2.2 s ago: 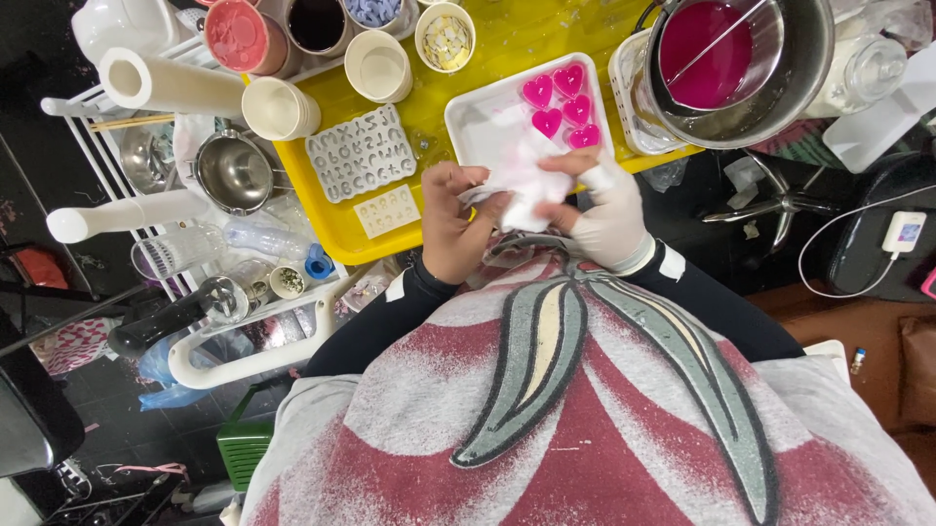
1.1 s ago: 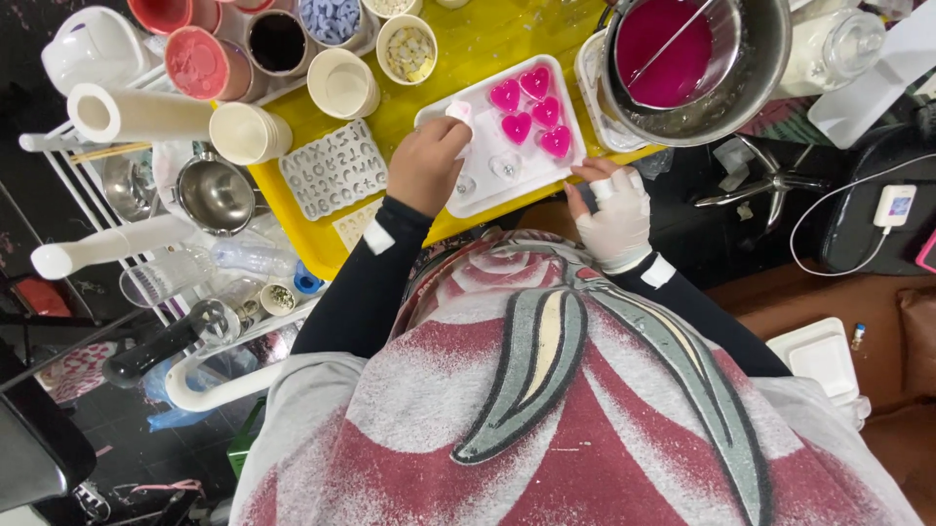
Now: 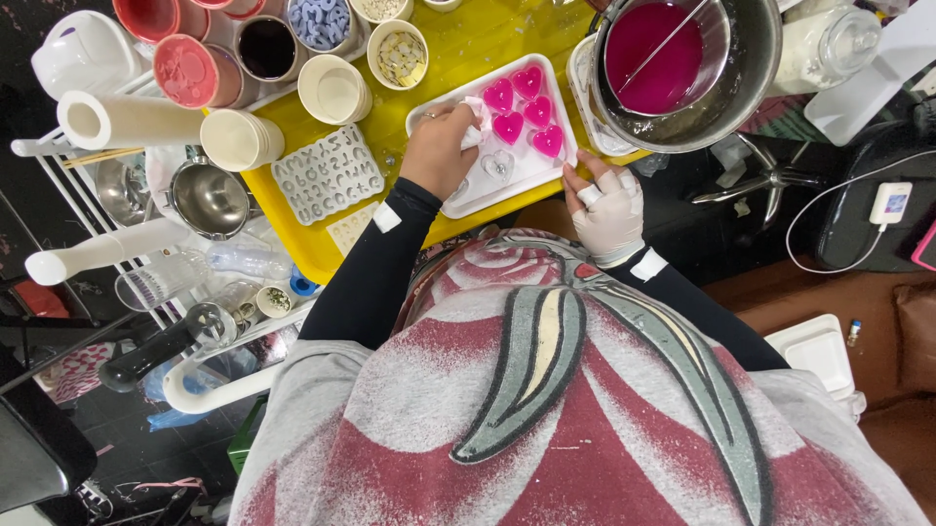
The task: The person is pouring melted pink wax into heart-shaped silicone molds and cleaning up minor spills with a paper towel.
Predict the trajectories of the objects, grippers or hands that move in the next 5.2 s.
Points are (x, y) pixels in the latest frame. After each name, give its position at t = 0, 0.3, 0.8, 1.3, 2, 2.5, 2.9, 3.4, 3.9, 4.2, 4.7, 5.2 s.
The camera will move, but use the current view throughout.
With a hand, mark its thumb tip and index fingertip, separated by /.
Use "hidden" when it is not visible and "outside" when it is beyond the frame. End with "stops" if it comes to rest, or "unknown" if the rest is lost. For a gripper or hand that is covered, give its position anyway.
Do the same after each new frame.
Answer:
white paper towel: (475, 123) (478, 132) (476, 139) (473, 134) (467, 136) (449, 105) (509, 10) (492, 53) stops
white foam tray: (491, 136) (493, 135) (492, 137) (491, 137) (488, 141) (487, 144) (491, 146) (486, 146) (487, 144) (487, 143) (490, 147) (505, 153)
left hand: (475, 149)/(474, 125) (478, 155)/(478, 132) (477, 158)/(476, 136) (472, 148)/(471, 127) (461, 146)/(462, 128) (442, 123)/(449, 101) (490, 31)/(497, 1) (469, 111)/(464, 89) (426, 172)/(418, 152) (432, 171)/(416, 145) (432, 168)/(413, 142) (498, 103)/(501, 84)
right hand: (567, 185)/(565, 168) (567, 184)/(566, 165) (569, 184)/(567, 165) (567, 183)/(566, 166) (568, 183)/(566, 166) (568, 183)/(565, 167) (568, 184)/(565, 166) (558, 189)/(560, 167) (523, 202)/(520, 175) (519, 191)/(513, 166) (515, 183)/(514, 152) (563, 212)/(551, 186)

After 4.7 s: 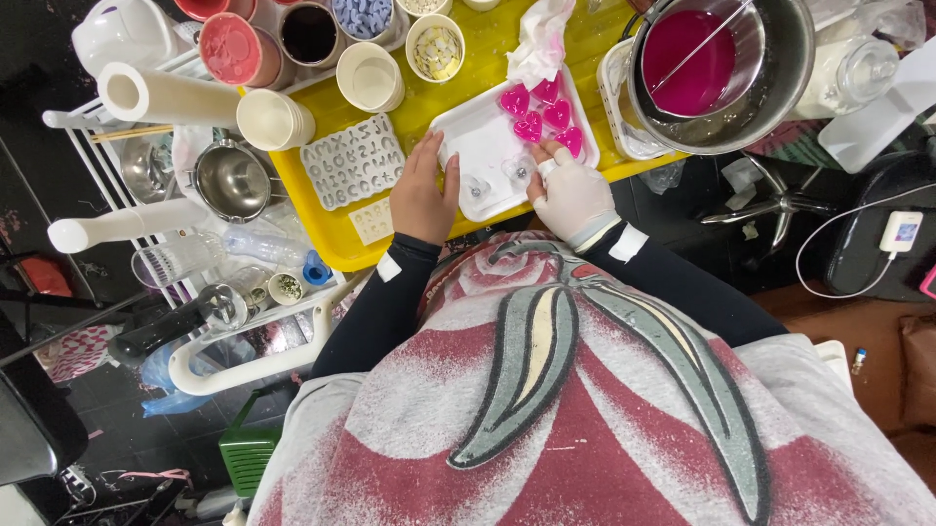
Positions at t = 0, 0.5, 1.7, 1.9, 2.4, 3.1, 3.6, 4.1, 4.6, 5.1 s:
white foam tray: (513, 142) (525, 148) (496, 144) (491, 142) (492, 145) (499, 141) stops
heart-shaped mold with wick: (519, 171) (519, 171) (519, 171) (519, 171) (519, 171) (495, 172) (489, 165) (491, 162) stops
left hand: (454, 160)/(437, 132) (526, 97)/(530, 78) (439, 156)/(411, 136) (442, 155)/(408, 131) (444, 149)/(413, 123) (504, 187)/(483, 157) (501, 177)/(477, 145) (496, 174)/(493, 147) (501, 173)/(490, 158) (505, 175)/(494, 164)
right hand: (534, 179)/(534, 148) (581, 210)/(571, 184) (587, 212)/(556, 190) (579, 212)/(545, 184) (580, 217)/(546, 188) (748, 147)/(719, 147) outside outside outside outside

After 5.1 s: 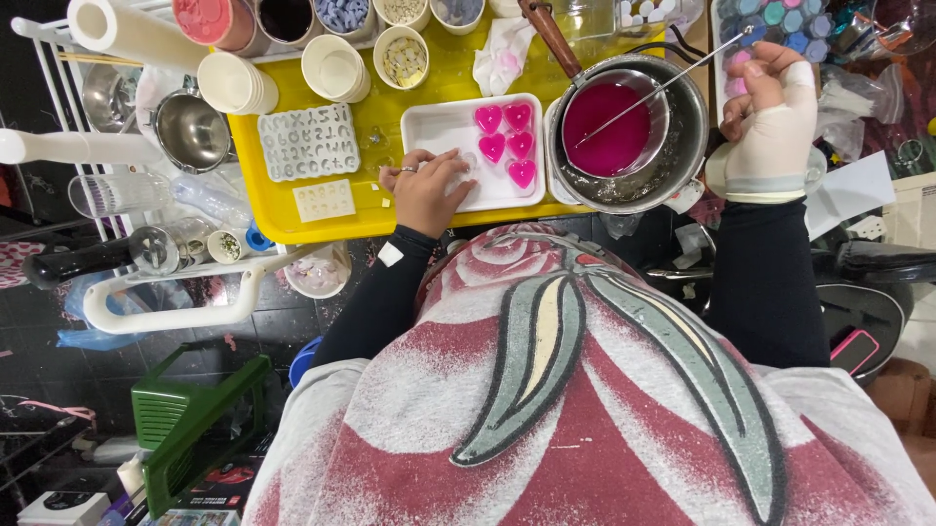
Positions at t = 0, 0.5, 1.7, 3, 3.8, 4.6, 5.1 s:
long metal stirring spoon: (664, 86) (664, 86) (676, 87) (687, 95) (684, 174) (734, 158) (698, 171)
left hand: (471, 183)/(463, 170) (470, 183)/(466, 162) (472, 196)/(453, 137) (412, 181)/(384, 137) (542, 38)/(563, 21) (534, 120)/(523, 101) (551, 126)/(525, 131)
right hand: (756, 69)/(761, 52) (795, 66)/(747, 56) (727, 55)/(713, 49) (734, 71)/(725, 67) (679, 183)/(672, 182) (753, 171)/(732, 171) (683, 187)/(686, 190)

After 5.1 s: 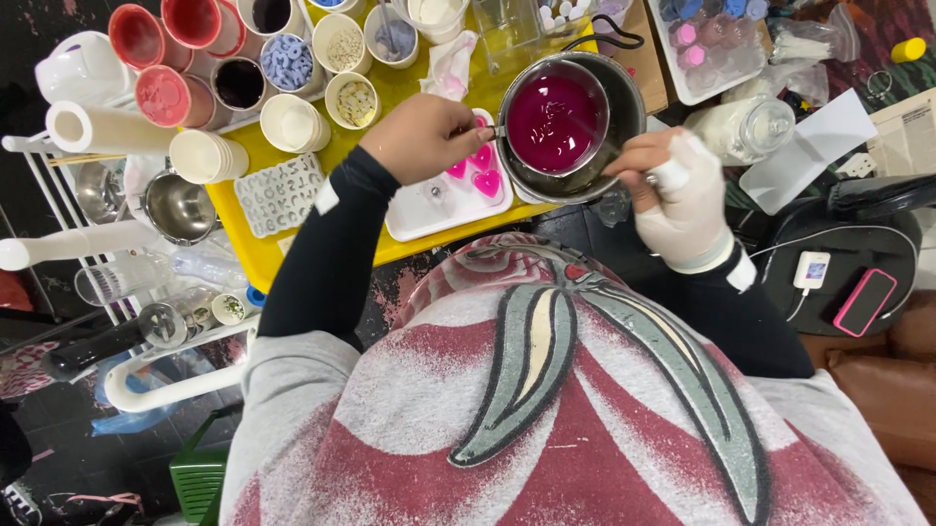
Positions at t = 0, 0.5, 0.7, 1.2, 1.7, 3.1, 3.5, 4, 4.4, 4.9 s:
small steel saucepan with wooden handle: (556, 118) (570, 114) (568, 113) (584, 124) (608, 134) (613, 120) (646, 138) (670, 158) (615, 113) (645, 124)
long metal stirring spoon: (607, 153) (607, 172) (637, 157) (667, 154) (704, 161) (714, 133) (734, 146) (756, 160) (709, 143) (728, 142)
left hand: (488, 135)/(467, 143) (500, 152)/(484, 166) (498, 159)/(488, 169) (517, 174)/(511, 180) (537, 183)/(531, 189) (540, 169)/(533, 170) (570, 179)/(558, 187) (585, 195)/(574, 200) (538, 164)/(531, 163) (570, 167)/(561, 169)
right hand: (614, 168)/(619, 169) (614, 195)/(619, 196) (653, 184)/(655, 185) (693, 171)/(685, 180) (742, 174)/(727, 184) (766, 144)/(741, 154) (789, 157)/(762, 168) (820, 176)/(792, 185) (758, 162)/(734, 171) (782, 157)/(755, 168)

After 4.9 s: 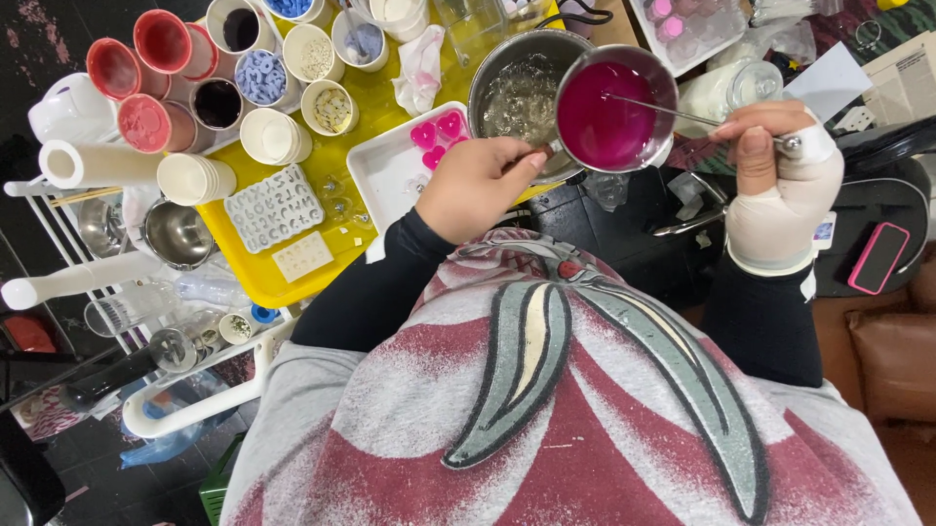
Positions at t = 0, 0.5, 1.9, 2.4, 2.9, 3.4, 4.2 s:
small steel saucepan with wooden handle: (614, 110) (653, 148) (397, 161) (398, 148) stops
long metal stirring spoon: (695, 120) (744, 136) (438, 170) stops
left hand: (541, 161)/(536, 162) (575, 187)/(564, 195) (370, 220)/(369, 216) (376, 206)/(375, 203) (375, 205)/(372, 202) stops
right hand: (748, 130)/(726, 143) (810, 147)/(786, 161) (466, 190)/(458, 184) stops

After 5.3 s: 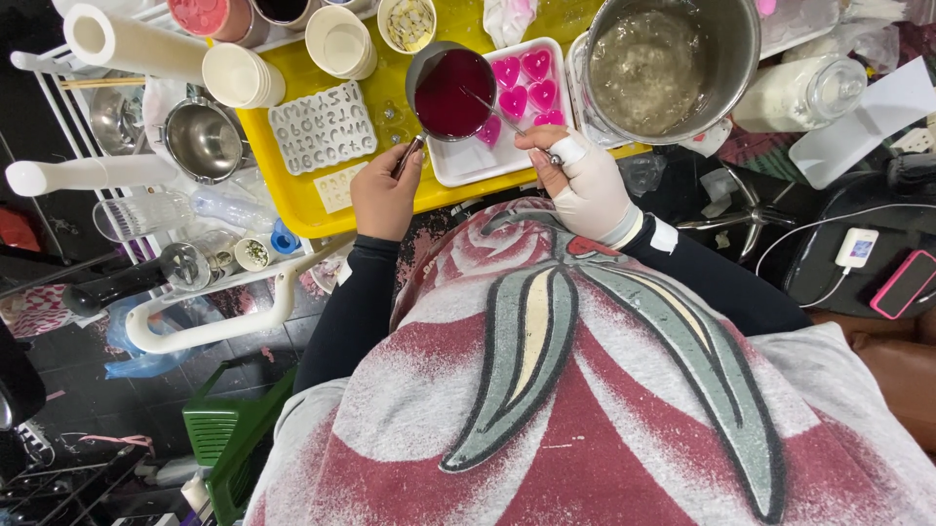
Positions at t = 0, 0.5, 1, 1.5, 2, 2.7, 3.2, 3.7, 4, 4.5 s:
small steel saucepan with wooden handle: (452, 92) (450, 91) (445, 87) (511, 48) (692, 54) (674, 33) (666, 40) (660, 45) stops
long metal stirring spoon: (506, 123) (507, 123) (508, 119) (633, 96) (817, 67) (795, 47) (779, 42) (776, 37) (765, 37) (756, 40)
left hand: (419, 155)/(411, 146) (419, 153)/(411, 146) (410, 151)/(408, 147) (431, 133)/(442, 125) (593, 91)/(569, 103) (595, 13)/(567, 23) (593, 2)/(567, 12) outside (468, 126)/(458, 99) (494, 162)/(473, 115)
right hand: (533, 154)/(522, 143) (534, 155)/(523, 144) (539, 153)/(527, 144) (711, 154)/(681, 143) (925, 103)/(883, 102) (890, 61)/(851, 72) (880, 53)/(842, 64) (869, 40)/(831, 55) (854, 38)/(819, 51) (847, 36)/(817, 55)

